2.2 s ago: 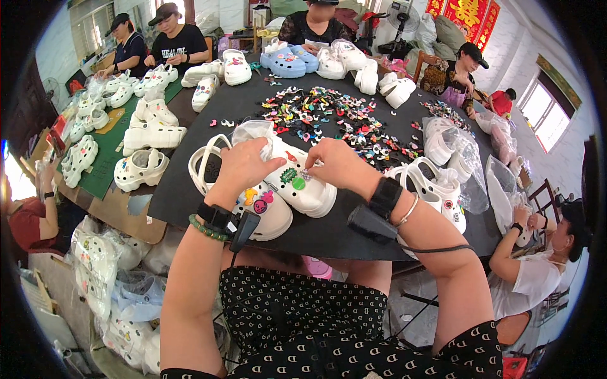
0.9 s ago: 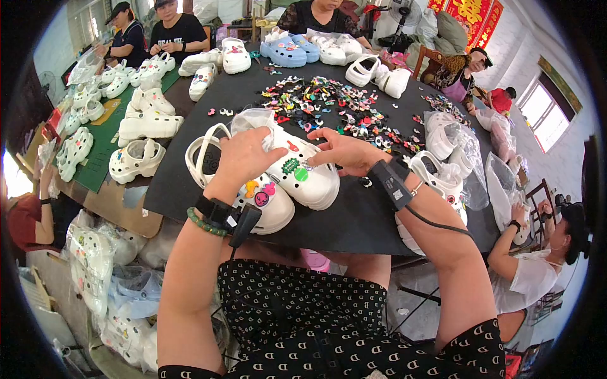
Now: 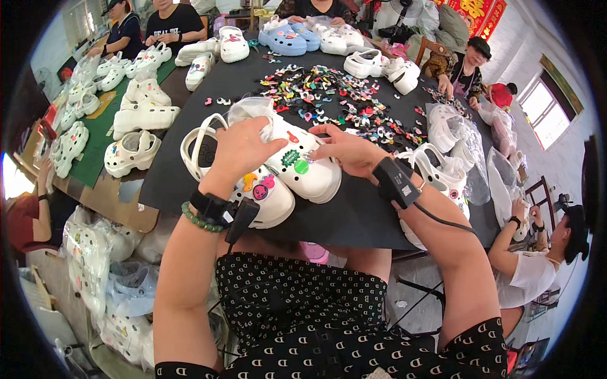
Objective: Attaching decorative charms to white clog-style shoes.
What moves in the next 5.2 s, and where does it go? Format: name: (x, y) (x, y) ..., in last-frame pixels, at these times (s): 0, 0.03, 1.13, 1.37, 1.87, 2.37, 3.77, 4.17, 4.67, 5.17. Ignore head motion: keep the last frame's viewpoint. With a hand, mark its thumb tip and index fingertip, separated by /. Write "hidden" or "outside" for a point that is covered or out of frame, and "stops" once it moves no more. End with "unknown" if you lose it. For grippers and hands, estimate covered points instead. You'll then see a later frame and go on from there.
white clog with green charms and red bottle charm: (298, 156) (297, 157) (297, 157) (292, 155) (289, 153) (285, 146) (110, 96) (105, 113) stops
white clog with pink and yellow charms: (254, 189) (254, 189) (254, 189) (254, 189) (254, 189) (254, 189) (87, 109) (84, 176) stops
white clog with green circle and blue wheel charms: (423, 194) (423, 194) (423, 194) (423, 194) (423, 194) (423, 194) (423, 194) (423, 194) (423, 194) (414, 206)
left hand: (284, 143)/(262, 132) (284, 143)/(262, 131) (293, 141)/(265, 117) (293, 135)/(260, 130) (296, 139)/(279, 139) (286, 129)/(266, 126) (127, 100)/(114, 102) (239, 115)/(231, 105) (408, 160)/(404, 148) (417, 176)/(430, 169)
right hand: (311, 157)/(308, 136) (311, 157)/(308, 135) (310, 160)/(314, 137) (306, 158)/(311, 140) (303, 163)/(319, 134) (304, 165)/(313, 134) (309, 208)/(310, 190) (307, 208)/(308, 191) (299, 209)/(298, 184) (298, 207)/(290, 193)

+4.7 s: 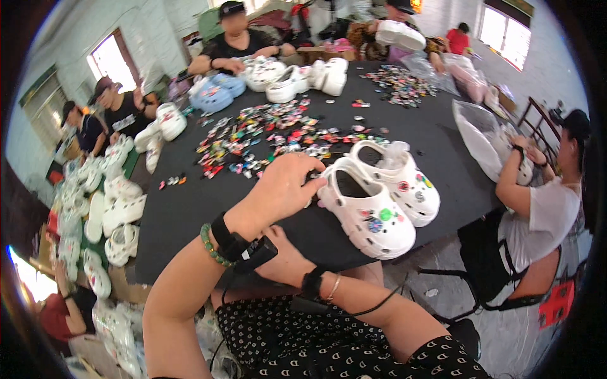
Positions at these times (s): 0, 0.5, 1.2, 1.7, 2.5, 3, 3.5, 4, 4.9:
white clog with number 5 charm: (402, 182) (406, 185) (271, 158) (182, 215) (185, 213) (186, 213) (185, 213) (182, 217) (180, 218)
white clog with green circle and blue wheel charms: (368, 210) (371, 217) (261, 221) (196, 257) stops
small teal charm: hidden hidden hidden hidden hidden hidden hidden (290, 182) (206, 201)
left hand: (325, 183)/(320, 170) (366, 184)/(378, 169) (230, 193)/(238, 177) (174, 240)/(170, 232) (175, 244)/(170, 231) (176, 244)/(171, 230) (176, 243)/(171, 231) (177, 243)/(171, 231) (180, 245)/(177, 231)
right hand: (254, 260)/(246, 239) (250, 259)/(243, 249) (252, 258)/(246, 241) (257, 255)/(254, 240) (287, 216)/(284, 207) (304, 184)/(307, 171) (293, 201)/(291, 186) (293, 186)/(296, 181) (208, 200)/(206, 195)

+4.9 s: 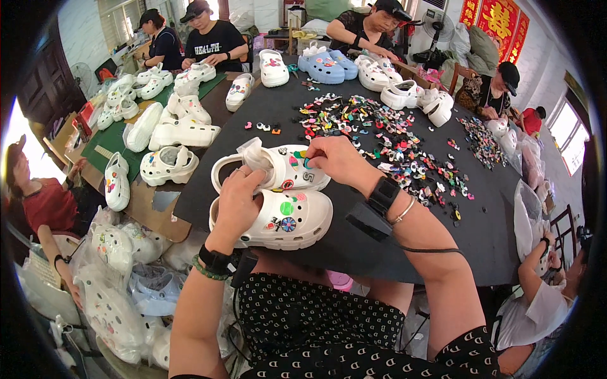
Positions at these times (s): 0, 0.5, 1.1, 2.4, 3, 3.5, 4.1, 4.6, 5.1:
small teal charm: (307, 163) (305, 165) (301, 173) (301, 178) (301, 176) (304, 176) (301, 178) (299, 177) (296, 175)
left hand: (256, 196)/(263, 180) (259, 197)/(265, 181) (258, 196)/(266, 181) (284, 167)/(278, 160) (282, 165)/(274, 161) (285, 165)/(276, 162) (285, 168)/(277, 161) (281, 165)/(272, 160) (281, 164)/(271, 160)
right hand: (310, 164)/(310, 158) (308, 167)/(302, 151) (304, 176)/(294, 144) (302, 182)/(304, 143) (306, 178)/(306, 173) (307, 176)/(313, 151) (301, 179)/(311, 146) stops

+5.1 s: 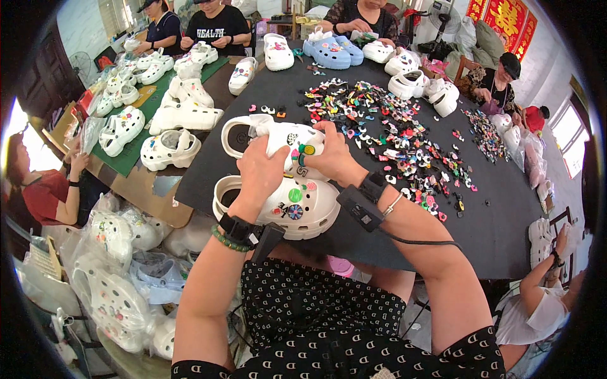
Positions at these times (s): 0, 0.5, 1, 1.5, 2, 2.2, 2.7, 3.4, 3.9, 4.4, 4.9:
white clog with green circle and blue wheel charms: (285, 208) (285, 208) (282, 207) (308, 195) (312, 192) (311, 194) (310, 196) (312, 199) (308, 200) (306, 202) (308, 197)
small teal charm: (302, 160) (303, 145) (313, 133) stops
small dark charm: hidden hidden hidden hidden hidden hidden (410, 186) (344, 208) (332, 205) stops
left hand: (286, 149)/(276, 144) (273, 139)/(254, 128) (280, 183)/(264, 199) (313, 183)/(298, 187) (313, 181)/(303, 179) (313, 184)/(304, 180) (320, 189)/(315, 185) (323, 189)/(322, 185) (325, 193)/(326, 187) (326, 196)/(323, 195) (330, 201)/(325, 184)
right hand: (303, 162)/(317, 128) (324, 178)/(332, 147) (399, 208)/(398, 194) (437, 198)/(439, 191) (407, 188)/(406, 182) (414, 188)/(412, 185) (413, 191)/(411, 186) (346, 213)/(344, 204) (340, 205)/(337, 189) (342, 201)/(324, 163) (336, 206)/(333, 166)

